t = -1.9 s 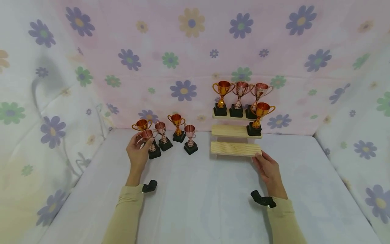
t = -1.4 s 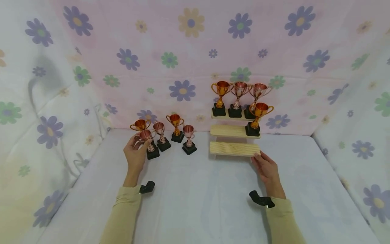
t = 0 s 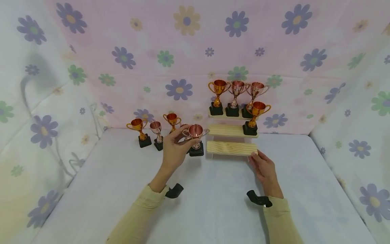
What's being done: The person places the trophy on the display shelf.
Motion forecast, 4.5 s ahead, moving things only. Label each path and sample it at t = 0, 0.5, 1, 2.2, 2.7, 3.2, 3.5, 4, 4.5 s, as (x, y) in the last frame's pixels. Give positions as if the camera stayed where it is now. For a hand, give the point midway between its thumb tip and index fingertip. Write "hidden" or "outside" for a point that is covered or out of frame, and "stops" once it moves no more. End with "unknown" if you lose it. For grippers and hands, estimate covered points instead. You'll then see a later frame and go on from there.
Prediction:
rose-gold trophy with black base: (196, 140) (228, 121) (232, 116) (234, 118) stops
left hand: (192, 133) (226, 113) (231, 107) (233, 108) (234, 107) (219, 128) (198, 153) (156, 157) (129, 135)

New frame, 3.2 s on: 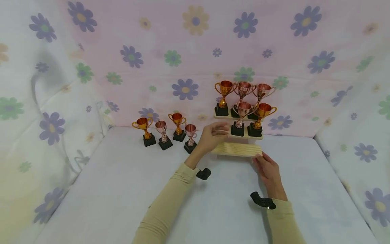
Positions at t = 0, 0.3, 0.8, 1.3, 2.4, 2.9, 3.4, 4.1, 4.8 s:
gold trophy with black base: (146, 131) (146, 131) (146, 131) (146, 131) (144, 134) (139, 136) (162, 140) (207, 126) (221, 118)
left hand: (224, 129) (203, 153) (161, 156) (134, 134) (138, 125) (133, 127) (156, 131) (202, 116) (220, 108)

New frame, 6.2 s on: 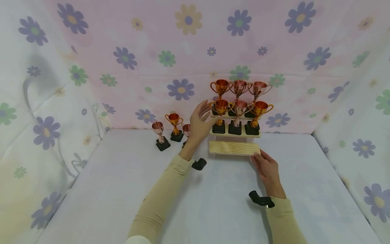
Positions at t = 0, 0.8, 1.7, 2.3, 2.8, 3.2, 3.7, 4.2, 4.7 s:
rose-gold trophy with black base: (160, 136) (160, 136) (161, 135) (163, 137) (167, 148) (185, 169) (226, 156) (232, 139) (238, 137)
left hand: (210, 108) (153, 128) (157, 126) (157, 129) (161, 139) (183, 157) (225, 149) (230, 130) (236, 127)

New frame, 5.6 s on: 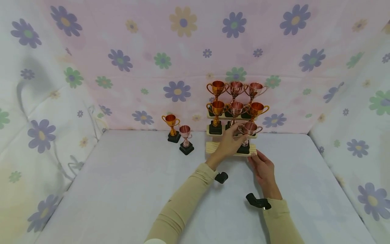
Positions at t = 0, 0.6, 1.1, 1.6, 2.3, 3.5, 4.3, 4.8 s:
left hand: (244, 129) (248, 130) (243, 130) (214, 149) (173, 138) (183, 132) (185, 131) (181, 131)

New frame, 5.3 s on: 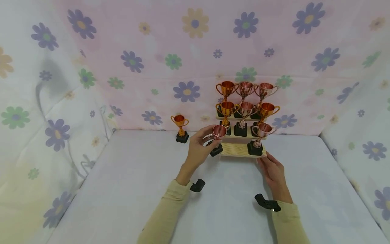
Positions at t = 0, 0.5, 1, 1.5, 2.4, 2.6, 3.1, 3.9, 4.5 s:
rose-gold trophy with black base: (218, 140) (233, 144) (239, 143) (240, 141) stops
left hand: (214, 134) (229, 136) (236, 135) (237, 132) (239, 130) (239, 130) (239, 130) (205, 141) (163, 136)

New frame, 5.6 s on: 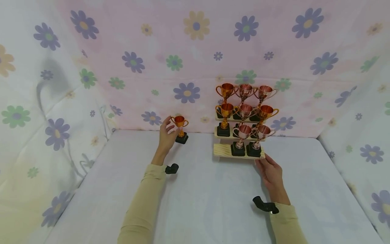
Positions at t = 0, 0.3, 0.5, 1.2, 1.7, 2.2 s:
gold trophy with black base: (180, 129) (181, 130) (182, 132) (207, 141) (222, 141) (224, 140)
left hand: (173, 122) (175, 122) (178, 123) (202, 131) (219, 132) (221, 130)

